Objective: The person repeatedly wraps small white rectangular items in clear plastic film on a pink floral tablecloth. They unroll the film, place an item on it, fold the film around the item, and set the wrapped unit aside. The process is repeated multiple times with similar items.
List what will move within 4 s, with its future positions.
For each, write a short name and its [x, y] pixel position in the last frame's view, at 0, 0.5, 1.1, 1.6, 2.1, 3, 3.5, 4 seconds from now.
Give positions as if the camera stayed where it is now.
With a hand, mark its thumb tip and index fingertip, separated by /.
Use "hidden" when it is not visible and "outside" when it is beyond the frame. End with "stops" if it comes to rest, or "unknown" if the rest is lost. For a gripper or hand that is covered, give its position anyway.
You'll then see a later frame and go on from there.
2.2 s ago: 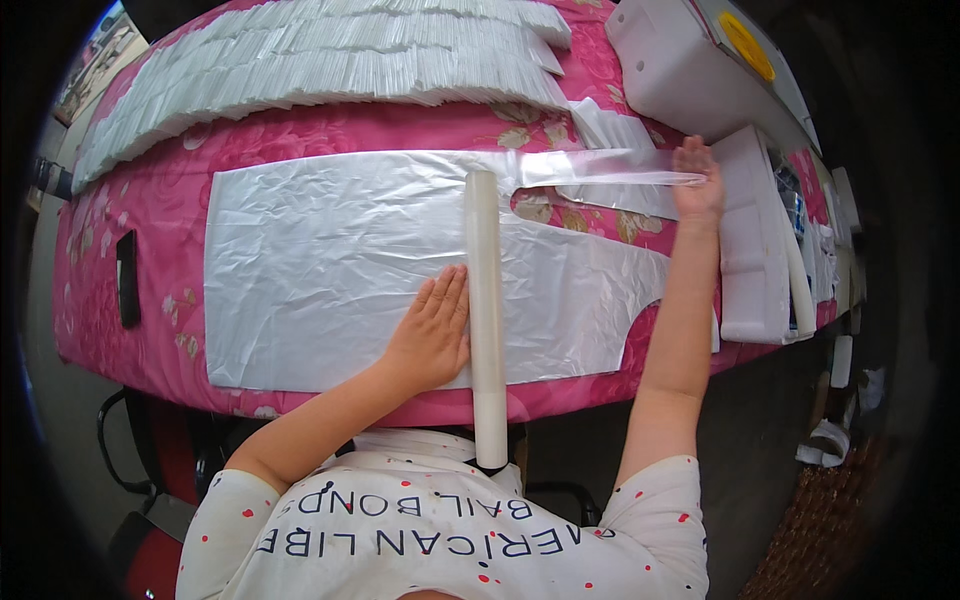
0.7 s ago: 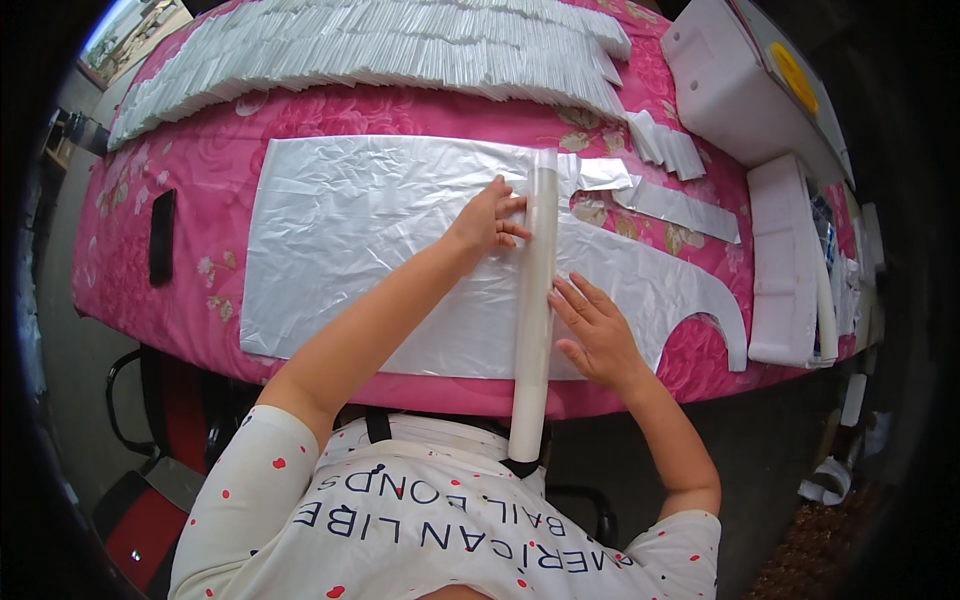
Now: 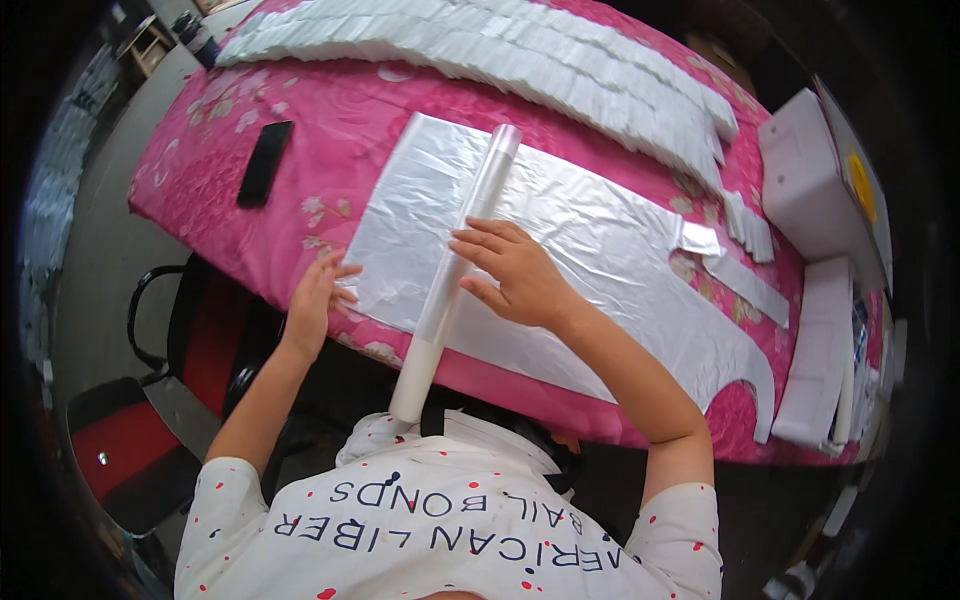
white plastic pipe roller: [454, 270] [390, 233] [510, 252] [519, 286] [475, 343] [512, 383] [541, 319] [547, 319]
thin white plastic bag: [423, 237] [390, 214] [530, 214] [554, 246] [506, 322] [617, 300] [565, 289] [555, 289]
left hand: [330, 265]/[345, 252] [377, 349]/[341, 298] [477, 373]/[491, 348] [482, 334]/[481, 330] [429, 394]/[431, 404] [423, 404]/[421, 377] [518, 408]/[552, 362] [513, 425]/[541, 368]
right hand: [457, 285]/[450, 247] [371, 226]/[396, 174] [518, 199]/[518, 178] [521, 248]/[533, 239] [605, 243]/[598, 244] [701, 247]/[700, 249] [618, 221]/[621, 220] [556, 341]/[557, 302]

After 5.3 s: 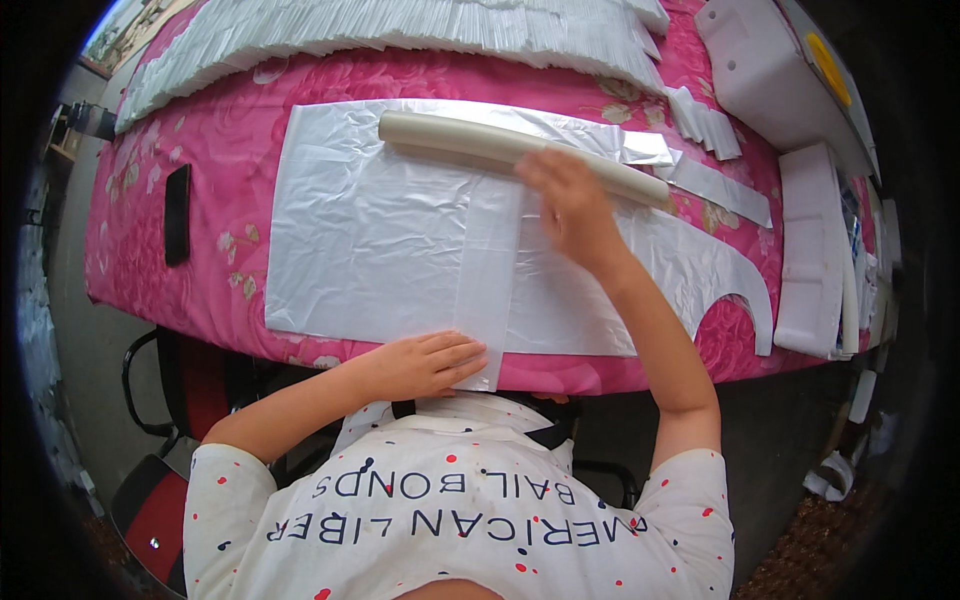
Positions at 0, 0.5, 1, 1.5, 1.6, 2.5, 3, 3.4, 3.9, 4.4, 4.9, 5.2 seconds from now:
white plastic pipe roller: [528, 151] [528, 155] [528, 155] [528, 155] [528, 155] [528, 155] [528, 155] [528, 155] [528, 155] [528, 155] [523, 157] [524, 206]
thin white plastic bag: [486, 273] [488, 286] [492, 231] [498, 226] [503, 225] [491, 256] [499, 255] [493, 260] [420, 392] [748, 133] [739, 141] [739, 141]
left hand: [452, 387]/[484, 360] [450, 345]/[480, 311] [469, 272]/[464, 226] [485, 291]/[491, 235] [482, 280]/[492, 231] [467, 277]/[456, 231] [519, 300]/[501, 217] [512, 323]/[491, 232] [411, 402]/[430, 361] [413, 363]/[412, 297] [466, 340]/[469, 276] [517, 312]/[521, 240]
right hand: [546, 207]/[522, 173] [507, 320]/[488, 299] [513, 259]/[516, 274] [514, 257]/[520, 255] [528, 254]/[530, 229] [510, 266]/[515, 277] [506, 259]/[519, 278] [529, 301]/[550, 290] [451, 380]/[433, 351] [750, 155]/[756, 148] [608, 205]/[613, 168] [589, 289]/[594, 244]

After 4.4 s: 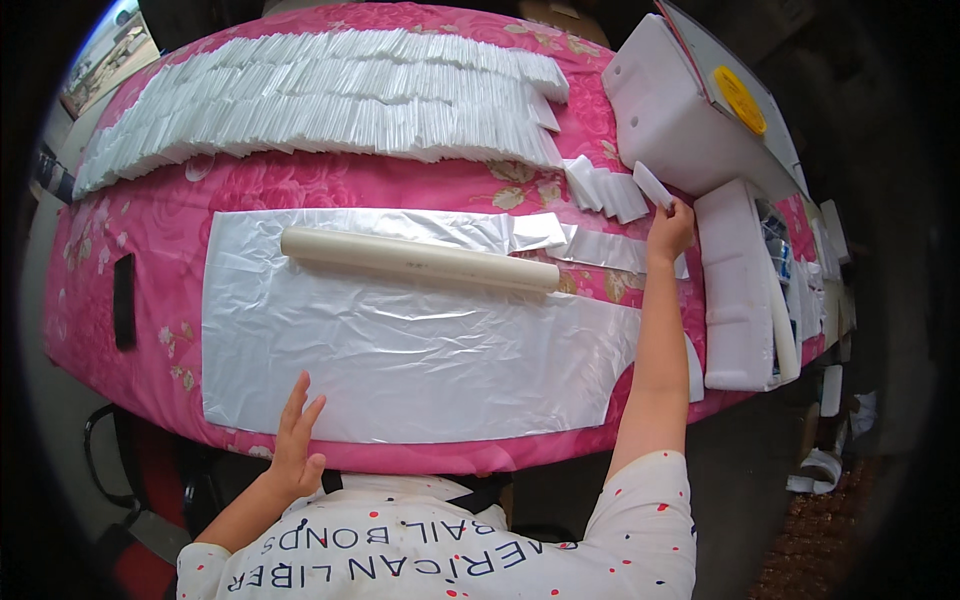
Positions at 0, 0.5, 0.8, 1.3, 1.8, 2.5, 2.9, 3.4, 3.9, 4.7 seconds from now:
white plastic pipe roller: [420, 261] [412, 257] [417, 303] [476, 366] [484, 370] [484, 370] [484, 370] [384, 367] [411, 380] [424, 375]
thin white plastic bag: [420, 330] [420, 330] [420, 330] [420, 330] [420, 330] [407, 321] [390, 314] [404, 314] [378, 315] [335, 314]
left hand: [326, 455]/[321, 396] [372, 432]/[369, 375] [418, 403]/[412, 339] [503, 435]/[510, 374] [420, 365]/[402, 302] [293, 345]/[268, 287] [293, 335]/[272, 277] [415, 423]/[410, 354] [346, 368]/[355, 361] [401, 364]/[406, 317]
right hand: [657, 207]/[663, 198] [502, 291]/[502, 255] [490, 374]/[490, 330] [667, 354]/[676, 339] [673, 351]/[686, 337] [656, 340]/[665, 321] [664, 355]/[672, 338] [662, 353]/[667, 351] [388, 457]/[391, 433] [413, 481]/[442, 468]

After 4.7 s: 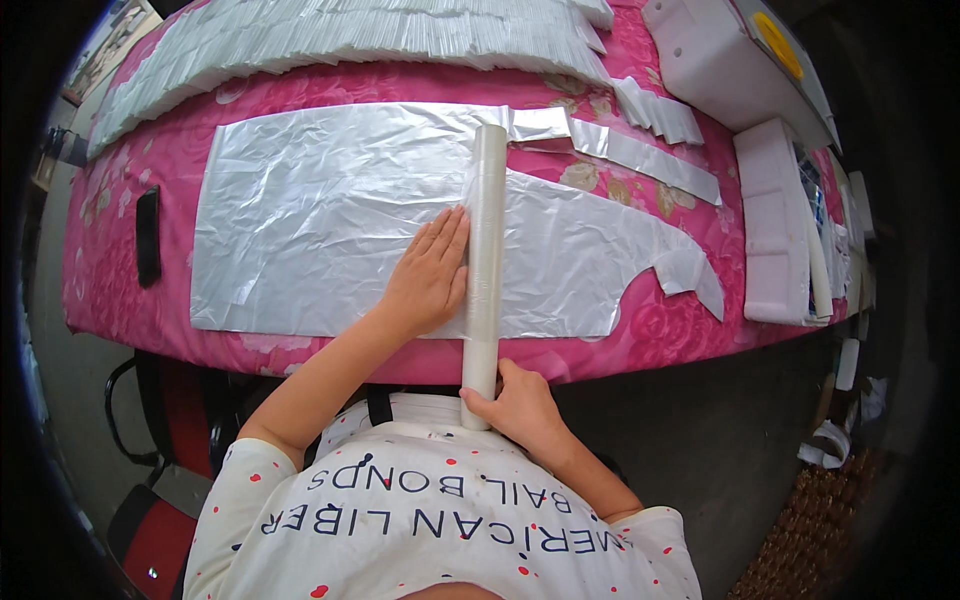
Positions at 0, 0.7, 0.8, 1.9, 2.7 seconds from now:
thin white plastic bag: [382, 222] [377, 219] [375, 219] [345, 215] [342, 227]
left hand: [457, 267]/[464, 218] [456, 272]/[459, 220] [456, 272]/[460, 220] [467, 271]/[464, 215] [429, 130]/[440, 139]
right hand: [464, 395]/[493, 384] [576, 114]/[566, 109] [601, 116]/[591, 110] [249, 333]/[237, 282] [486, 291]/[473, 235]

